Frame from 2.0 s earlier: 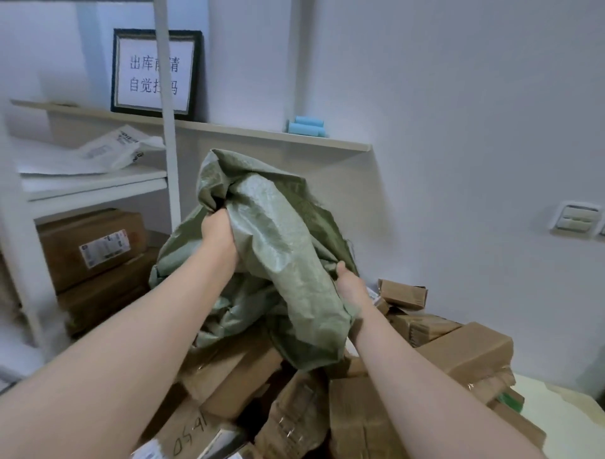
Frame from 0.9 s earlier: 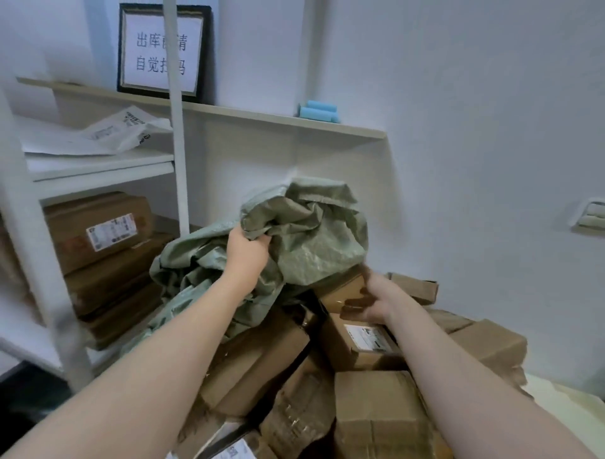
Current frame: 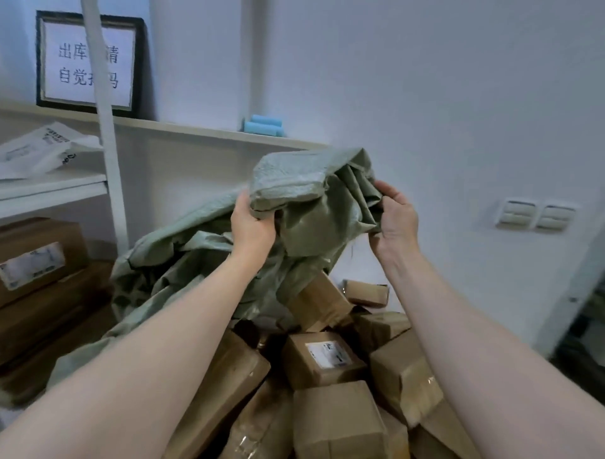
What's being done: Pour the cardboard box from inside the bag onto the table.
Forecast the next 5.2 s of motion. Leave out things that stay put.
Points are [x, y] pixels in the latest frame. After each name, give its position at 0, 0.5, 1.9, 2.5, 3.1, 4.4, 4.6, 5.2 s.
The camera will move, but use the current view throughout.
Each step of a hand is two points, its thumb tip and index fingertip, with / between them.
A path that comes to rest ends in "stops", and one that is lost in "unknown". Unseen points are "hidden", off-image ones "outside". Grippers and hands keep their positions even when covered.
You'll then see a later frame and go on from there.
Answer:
green woven sack: [265, 232] [313, 275] [251, 255] [226, 239] [235, 213] [406, 313] [420, 304] [402, 322]
taped cardboard box with label: [320, 301] [320, 301] [344, 317] [376, 263] [405, 384] stops
left hand: [273, 201]/[270, 189] [417, 281]/[370, 223] [257, 251]/[241, 250] [243, 259]/[226, 247] [229, 217]/[214, 211] [473, 328]/[435, 285] [412, 316]/[379, 283] [303, 324]/[306, 306]
right hand: [372, 209]/[372, 188] [462, 241]/[454, 221] [349, 307]/[375, 289] [421, 278]/[413, 279] [320, 283]/[364, 246] unknown

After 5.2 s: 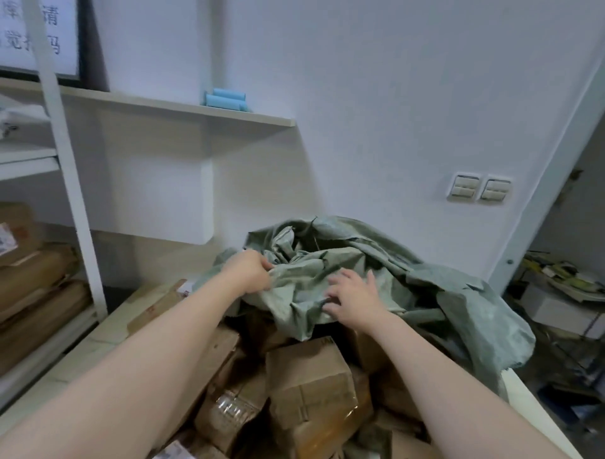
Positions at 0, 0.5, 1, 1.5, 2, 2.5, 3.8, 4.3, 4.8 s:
green woven sack: [359, 279] [320, 291] [308, 287] [234, 213] [289, 267] [311, 233] [354, 267] [362, 272] [379, 251]
left hand: [269, 286]/[272, 271] [256, 275]/[226, 254] [240, 274]/[226, 261] [144, 195]/[132, 199] [285, 315]/[275, 267] [216, 180]/[229, 175] [438, 242]/[412, 211] [376, 284]/[371, 263] [354, 217]/[350, 218]
right hand: [324, 304]/[323, 291] [330, 304]/[321, 305] [308, 255]/[311, 256] [228, 193]/[243, 147] [321, 317]/[342, 263] [385, 262]/[421, 225] [477, 242]/[471, 242] [486, 286]/[452, 299] [455, 320]/[446, 302]

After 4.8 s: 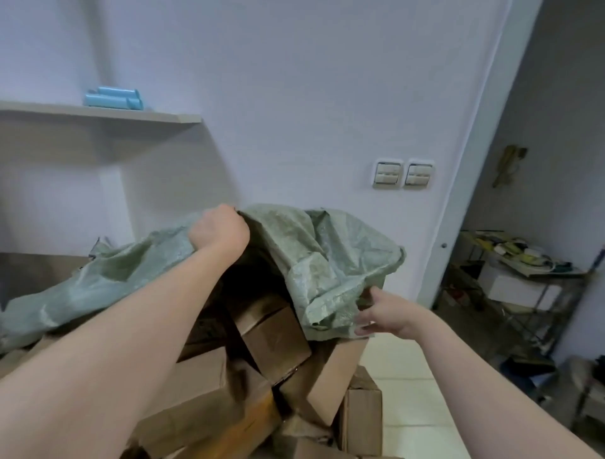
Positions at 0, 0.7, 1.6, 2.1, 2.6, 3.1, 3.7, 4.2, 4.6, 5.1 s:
green woven sack: [265, 251] [224, 245] [241, 367] [186, 356] [68, 267] [58, 293] [121, 369] [8, 385] [58, 333] [189, 297]
left hand: [229, 216]/[232, 218] [161, 179]/[152, 135] [199, 374]/[186, 332] outside [42, 337]/outside outside outside outside outside [111, 287]/[112, 279]
right hand: [348, 318]/[347, 297] [441, 231]/[430, 235] [276, 393]/[308, 330] [96, 388]/[112, 351] [136, 227]/[154, 237] [215, 236]/[233, 244] [231, 412]/[247, 401] [219, 393]/[235, 395] [240, 291]/[266, 276] [189, 306]/[210, 295]

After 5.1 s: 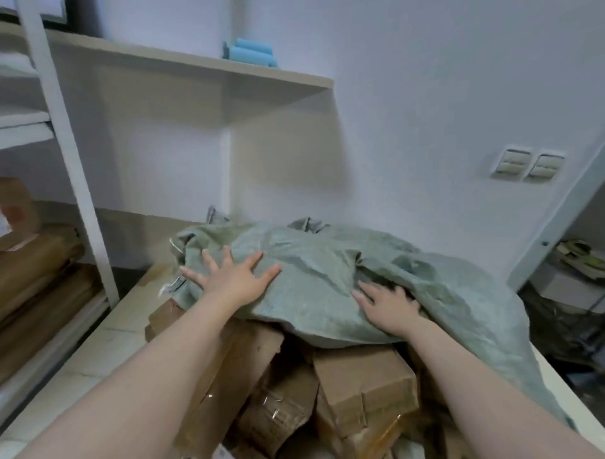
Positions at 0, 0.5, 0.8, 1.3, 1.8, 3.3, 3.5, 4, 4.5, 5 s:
green woven sack: [350, 279] [350, 287] [344, 285] [420, 284] [366, 270] [318, 215] [349, 234] [360, 349] [299, 232] [296, 273]
left hand: [284, 262]/[262, 252] [334, 271]/[325, 251] [448, 304]/[448, 254] [523, 301]/[488, 254] [429, 250]/[396, 259] [221, 147]/[239, 155] [243, 123]/[262, 133] [197, 358]/[202, 342] [267, 193]/[241, 167] [251, 277]/[236, 259]
right hand: [352, 289]/[357, 278] [401, 303]/[404, 295] [518, 392]/[538, 385] [559, 283]/[585, 270] [457, 282]/[446, 296] [422, 229]/[401, 202] [466, 232]/[452, 224] [453, 360]/[458, 352] [308, 193]/[337, 169] [289, 269]/[295, 254]

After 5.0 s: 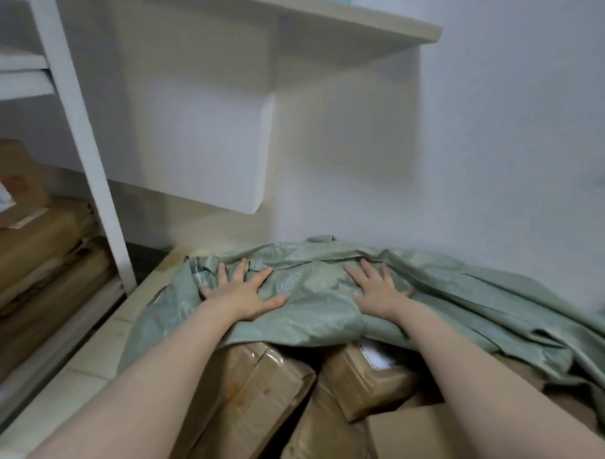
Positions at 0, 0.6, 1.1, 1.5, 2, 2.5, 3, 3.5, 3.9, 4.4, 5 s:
green woven sack: [345, 293] [439, 313] [530, 331] [466, 274] [446, 284] [529, 264] [551, 341] [530, 368] [506, 370] [484, 367] [467, 378]
left hand: [290, 296]/[270, 266] [551, 326]/[536, 274] outside/[592, 301] [541, 283]/[509, 248] [536, 353]/[529, 291] outside outside outside outside [603, 397]/outside outside
right hand: [336, 288]/[342, 265] outside outside [574, 285]/[575, 266] [582, 311]/[567, 320] outside/[600, 290] outside outside outside outside outside

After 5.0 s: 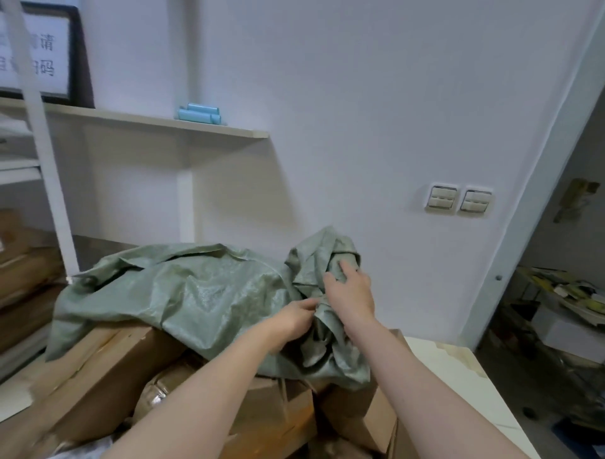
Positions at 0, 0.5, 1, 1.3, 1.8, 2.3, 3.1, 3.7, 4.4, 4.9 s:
green woven sack: [222, 298] [171, 293] [176, 290] [187, 283] [161, 285] [164, 285] [182, 250] [225, 303] [178, 300] [163, 249]
left hand: [320, 316]/[336, 310] [255, 270]/[262, 273] [254, 257]/[244, 256] [278, 232]/[271, 238] [222, 227]/[227, 254] [155, 277]/[145, 268] [202, 198]/[204, 193] [223, 256]/[227, 245] [166, 245]/[184, 275] [131, 245]/[144, 248]
right hand: [329, 272]/[339, 259] [280, 256]/[271, 272] [258, 281]/[283, 292] [290, 254]/[290, 259] [234, 251]/[219, 264] [206, 265]/[225, 281] [243, 242]/[233, 244] [277, 275]/[292, 268] [166, 239]/[159, 268] [180, 202]/[209, 194]

